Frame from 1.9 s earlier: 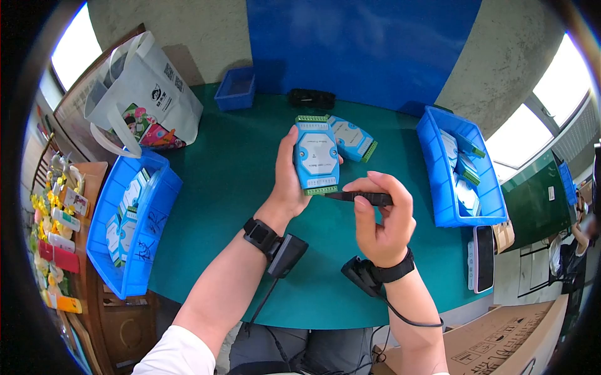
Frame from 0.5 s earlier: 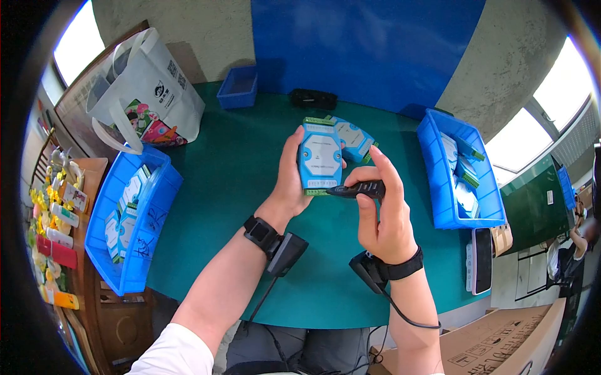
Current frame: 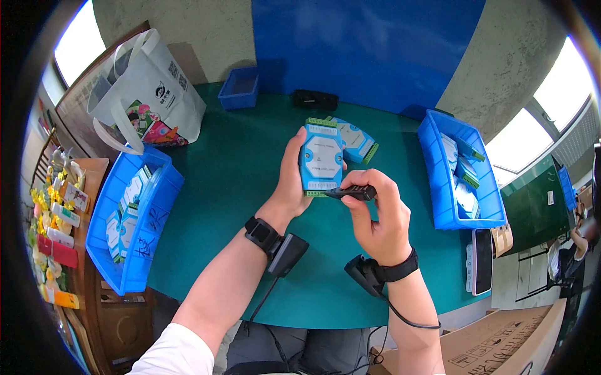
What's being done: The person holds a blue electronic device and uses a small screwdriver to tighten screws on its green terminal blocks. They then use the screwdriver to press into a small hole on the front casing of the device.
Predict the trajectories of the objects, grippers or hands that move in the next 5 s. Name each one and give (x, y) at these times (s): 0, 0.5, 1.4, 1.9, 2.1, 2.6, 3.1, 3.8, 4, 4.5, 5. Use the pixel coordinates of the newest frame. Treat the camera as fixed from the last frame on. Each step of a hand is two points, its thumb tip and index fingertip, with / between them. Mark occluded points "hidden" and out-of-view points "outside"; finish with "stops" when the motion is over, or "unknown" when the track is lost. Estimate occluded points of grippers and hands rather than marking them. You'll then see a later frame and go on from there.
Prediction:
small black screwdriver: (352, 192) (356, 191) (372, 191) (366, 186) (363, 189) (356, 190) (357, 189) (369, 191) (368, 192) (363, 190) (358, 186)
left hand: (299, 128)/(336, 137) (299, 128)/(337, 138) (291, 126)/(328, 130) (296, 128)/(334, 134) (297, 128)/(334, 136) (290, 127)/(328, 132) (292, 128)/(330, 133) (288, 125)/(327, 132) (289, 126)/(329, 134) (290, 127)/(329, 133) (287, 126)/(323, 130)
right hand: (341, 198)/(354, 176) (340, 193)/(359, 175) (358, 190)/(384, 176) (354, 182)/(375, 172) (349, 185)/(367, 173) (359, 193)/(355, 176) (359, 188)/(361, 172) (352, 192)/(375, 151) (350, 194)/(372, 153) (347, 197)/(360, 169) (343, 188)/(358, 173)

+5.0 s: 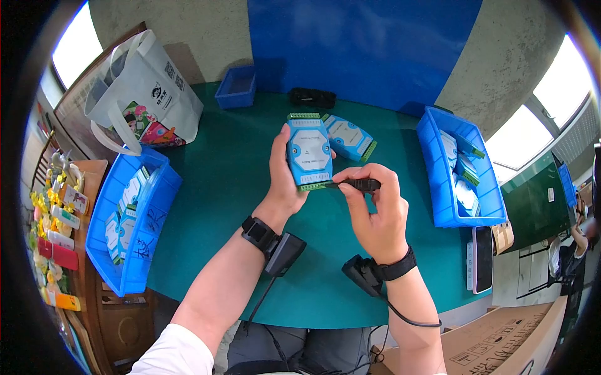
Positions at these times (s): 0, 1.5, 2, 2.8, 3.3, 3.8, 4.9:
small black screwdriver: (356, 185) (368, 183) (365, 183) (361, 181) (373, 182) (367, 190) (362, 183)
left hand: (284, 125)/(320, 128) (273, 127)/(310, 123) (275, 126)/(314, 125) (270, 128)/(312, 125) (267, 127)/(306, 122) (269, 126)/(308, 122) (277, 127)/(321, 128)
right hand: (340, 187)/(355, 171) (359, 178)/(374, 167) (354, 179)/(369, 168) (350, 177)/(366, 173) (368, 178)/(386, 167) (361, 192)/(373, 167) (351, 182)/(361, 169)

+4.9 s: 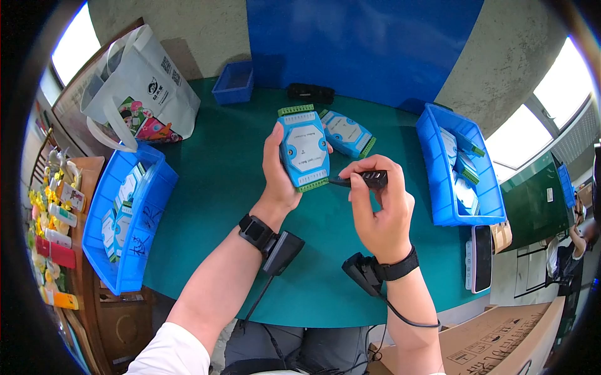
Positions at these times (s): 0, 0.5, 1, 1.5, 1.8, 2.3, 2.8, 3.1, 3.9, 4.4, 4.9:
small black screwdriver: (361, 180) (364, 182) (367, 183) (372, 184) (366, 184) (362, 179) (363, 177) (365, 177) (363, 184) (368, 192) (370, 193)
left hand: (274, 122)/(319, 123) (271, 120)/(315, 120) (273, 121)/(316, 121) (281, 122)/(327, 124) (281, 122)/(325, 124) (272, 121)/(314, 120) (278, 122)/(320, 121) (279, 122)/(321, 122) (279, 122)/(320, 121) (286, 124)/(328, 129) (289, 124)/(333, 131)
right hand: (349, 179)/(359, 165) (351, 179)/(370, 155) (363, 183)/(374, 149) (368, 179)/(379, 152) (357, 182)/(368, 159) (352, 178)/(361, 163) (349, 175)/(365, 164) (348, 174)/(371, 170) (339, 179)/(375, 182) (348, 177)/(374, 189) (357, 176)/(376, 192)

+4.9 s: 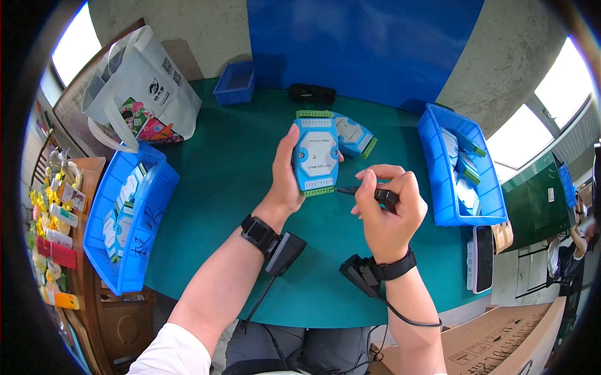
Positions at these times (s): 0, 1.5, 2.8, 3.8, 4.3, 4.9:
small black screwdriver: (371, 194) (385, 160) (381, 161) (386, 161) stops
left hand: (290, 125)/(334, 131) (292, 122)/(331, 128) (298, 125)/(334, 132) (301, 126)/(337, 133) stops
right hand: (359, 177)/(378, 193) (401, 152)/(414, 134) (381, 154)/(391, 156) (381, 157)/(402, 153) (385, 162)/(410, 156) (377, 163)/(402, 156)

